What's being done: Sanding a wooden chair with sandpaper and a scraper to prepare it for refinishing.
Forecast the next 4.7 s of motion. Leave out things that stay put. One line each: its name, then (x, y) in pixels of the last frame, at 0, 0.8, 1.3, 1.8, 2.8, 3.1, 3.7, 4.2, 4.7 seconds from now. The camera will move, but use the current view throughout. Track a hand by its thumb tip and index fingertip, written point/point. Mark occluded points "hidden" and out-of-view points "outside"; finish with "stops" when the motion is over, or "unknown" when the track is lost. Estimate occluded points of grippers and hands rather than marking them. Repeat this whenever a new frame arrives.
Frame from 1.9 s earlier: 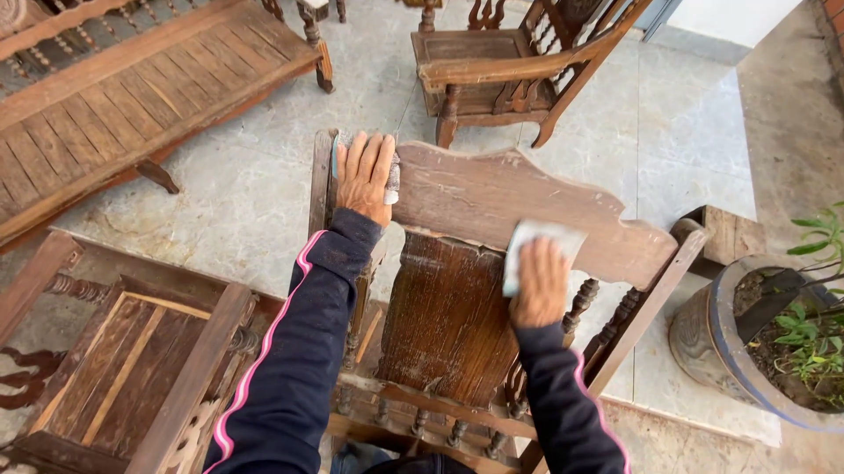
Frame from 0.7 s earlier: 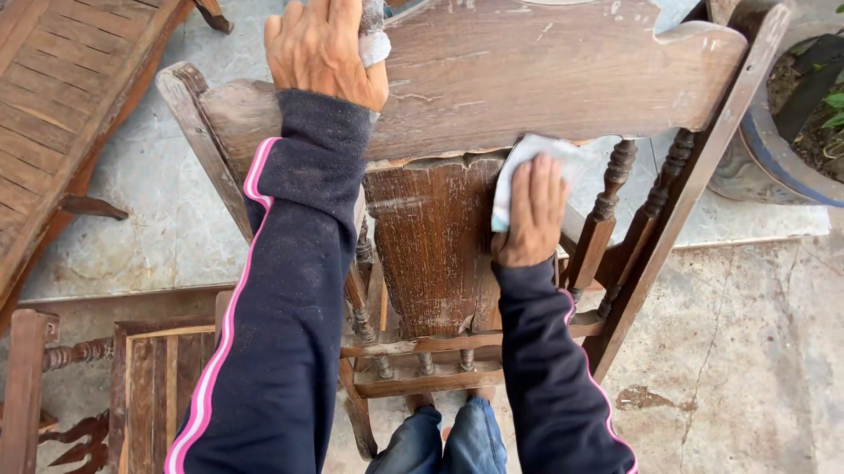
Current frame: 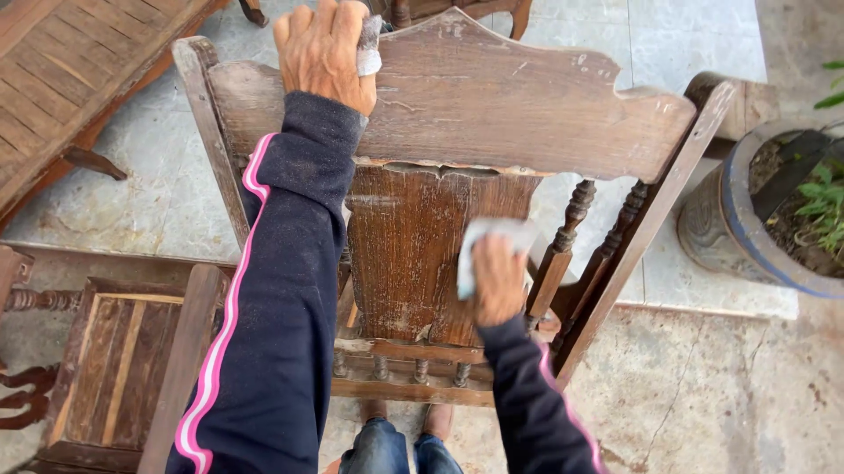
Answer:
folded sandpaper sheet: (369, 49) (395, 145) (325, 151) (350, 127) (424, 156) (350, 152) (422, 145) (535, 149) (466, 123)
square sandpaper sheet: (492, 252) (720, 88) (712, 84) (719, 88) (719, 79) (716, 83) (711, 85) (730, 79) (726, 86)
left hand: (357, 41)/(359, 11) (418, 185)/(404, 130) (368, 174)/(343, 132) (376, 148)/(360, 96) (434, 177)/(430, 144) (376, 163)/(352, 135) (435, 187)/(420, 127) (524, 187)/(542, 131) (482, 137)/(456, 88)
right hand: (490, 276)/(481, 240) (756, 113)/(737, 129) (750, 99)/(731, 115) (744, 110)/(731, 112) (746, 106)/(740, 106) (750, 102)/(736, 116) (745, 106)/(738, 104) (765, 93)/(743, 101) (761, 98)/(745, 105)

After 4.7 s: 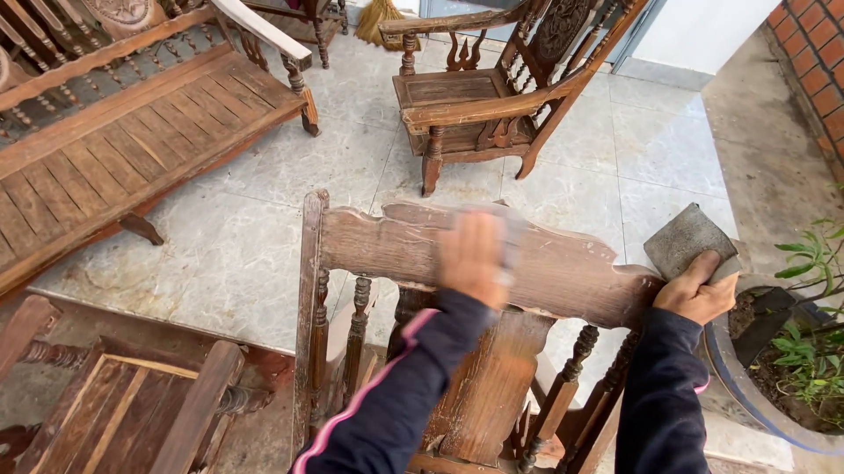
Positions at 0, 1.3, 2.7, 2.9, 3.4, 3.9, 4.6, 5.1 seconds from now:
folded sandpaper sheet: (491, 241) (588, 321) (370, 270) (522, 312) (505, 294) (531, 266) (510, 249) (578, 280)
left hand: (502, 253)/(487, 215) (563, 339)/(596, 308) (405, 282)/(364, 260) (508, 336)/(511, 298) (505, 321)/(503, 283) (520, 293)/(525, 251) (502, 278)/(511, 236) (566, 287)/(581, 257)

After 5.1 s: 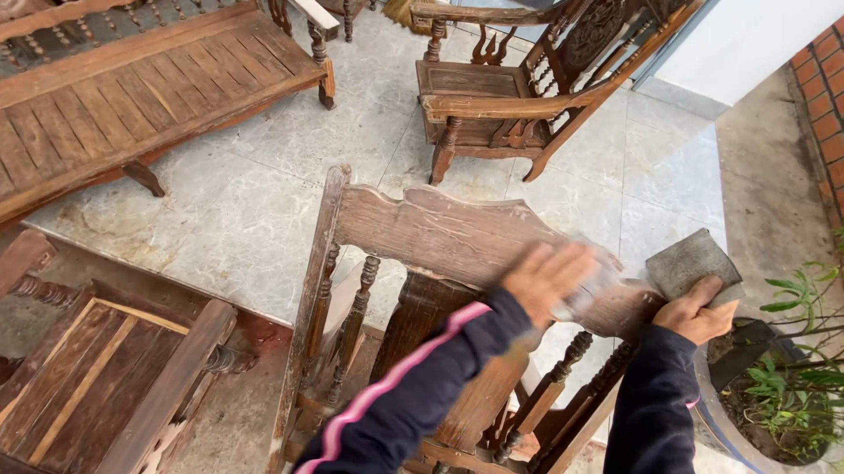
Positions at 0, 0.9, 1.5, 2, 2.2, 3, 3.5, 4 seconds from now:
folded sandpaper sheet: (584, 278) (485, 247) (431, 243) (363, 232) (370, 222) (378, 205) (367, 224) (356, 251)
left hand: (571, 283)/(591, 255) (487, 280)/(488, 239) (443, 265)/(431, 235) (356, 258)/(359, 225) (376, 243)/(368, 207) (361, 235)/(369, 194) (361, 251)/(359, 217) (352, 276)/(350, 239)
right hand: (717, 282)/(709, 281) (717, 283)/(712, 279) (714, 279)/(707, 278) (705, 282)/(709, 273) (704, 283)/(703, 282) (705, 289)/(699, 286) stops

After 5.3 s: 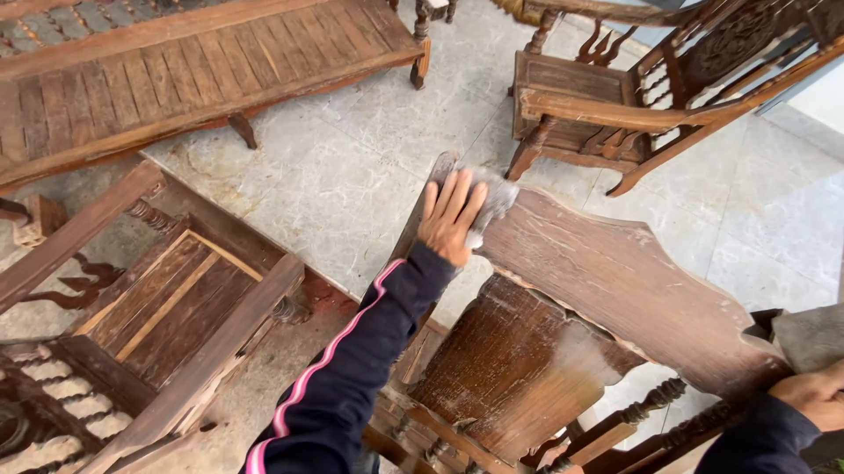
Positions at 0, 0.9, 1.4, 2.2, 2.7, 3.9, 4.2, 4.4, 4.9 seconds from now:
folded sandpaper sheet: (481, 201) (466, 125) (459, 118) (452, 117) (455, 116) (400, 173) stops
square sandpaper sheet: (810, 337) (535, 230) (552, 245) (493, 214) (516, 232) (457, 190) (474, 229) (442, 213) (449, 222)
left hand: (480, 225)/(479, 185) (454, 124)/(465, 136) (438, 118)/(454, 138) (440, 112)/(452, 130) (443, 111)/(453, 128) (398, 174)/(401, 193) stops
right hand: outside/(838, 356) (516, 256)/(523, 219) (538, 262)/(536, 229) (491, 239)/(482, 203) (517, 265)/(536, 226) (451, 217)/(434, 183) (455, 252)/(450, 221) (421, 231)/(421, 200) (437, 245)/(424, 214)

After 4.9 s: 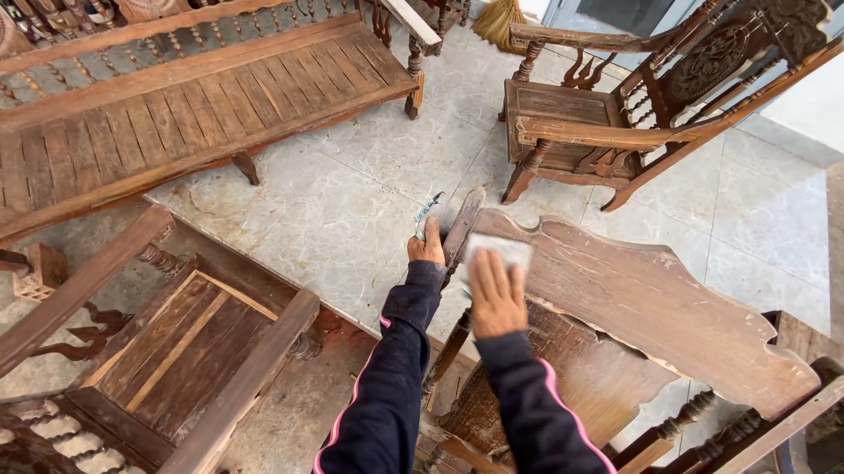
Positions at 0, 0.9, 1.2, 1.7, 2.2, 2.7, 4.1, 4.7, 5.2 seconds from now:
folded sandpaper sheet: (433, 213) (431, 214) (433, 209) (429, 209) (429, 207) (424, 205) (653, 226) stops
square sandpaper sheet: (498, 262) (544, 260) (677, 289) (631, 260) (562, 292) (553, 303) (560, 434) (586, 457) (614, 429)
left hand: (433, 218)/(437, 226) (426, 222)/(410, 236) (435, 214)/(435, 225) (433, 212)/(430, 227) (433, 210)/(434, 219) (428, 208)/(431, 214) (666, 227)/(660, 209) unknown
right hand: (487, 285)/(474, 256) (534, 289)/(533, 246) (644, 300)/(663, 276) (623, 283)/(624, 250) (547, 312)/(554, 286) (538, 329)/(544, 300) (569, 446)/(570, 423) (567, 453)/(576, 434) (596, 434)/(607, 411)

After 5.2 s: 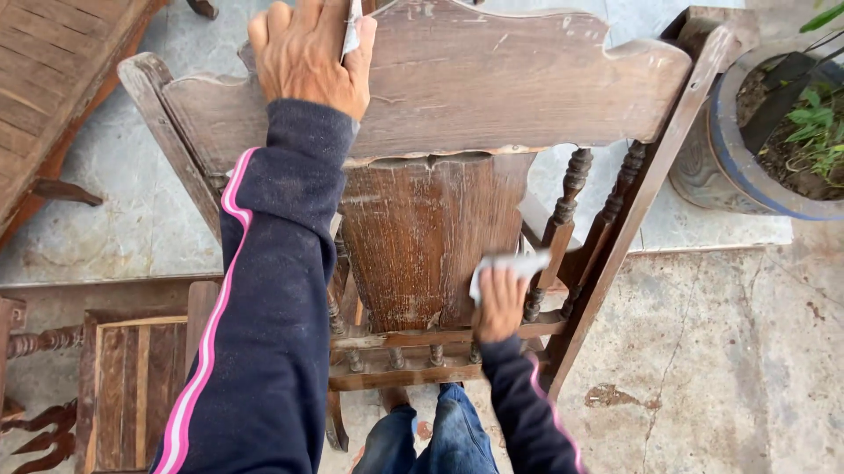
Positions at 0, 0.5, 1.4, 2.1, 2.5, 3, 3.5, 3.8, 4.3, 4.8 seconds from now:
folded sandpaper sheet: (352, 29) (346, 15) outside outside (322, 2) (322, 0) outside outside (308, 1) (308, 3)
square sandpaper sheet: (505, 274) (501, 239) (430, 234) (449, 184) (412, 240) (391, 301) (416, 325) (510, 217) (504, 254) (498, 271)
left hand: (356, 26)/outside (352, 17)/outside (344, 19)/outside (341, 22)/outside (339, 23)/outside (342, 30)/outside (337, 25)/outside (328, 22)/outside stops
right hand: (492, 287)/(490, 261) (486, 266)/(479, 238) (423, 264)/(406, 243) (428, 223)/(410, 203) (414, 271)/(397, 252) (403, 318)/(376, 319) (423, 340)/(398, 333) (487, 243)/(477, 217) (485, 266)/(475, 243) (488, 283)/(473, 263)

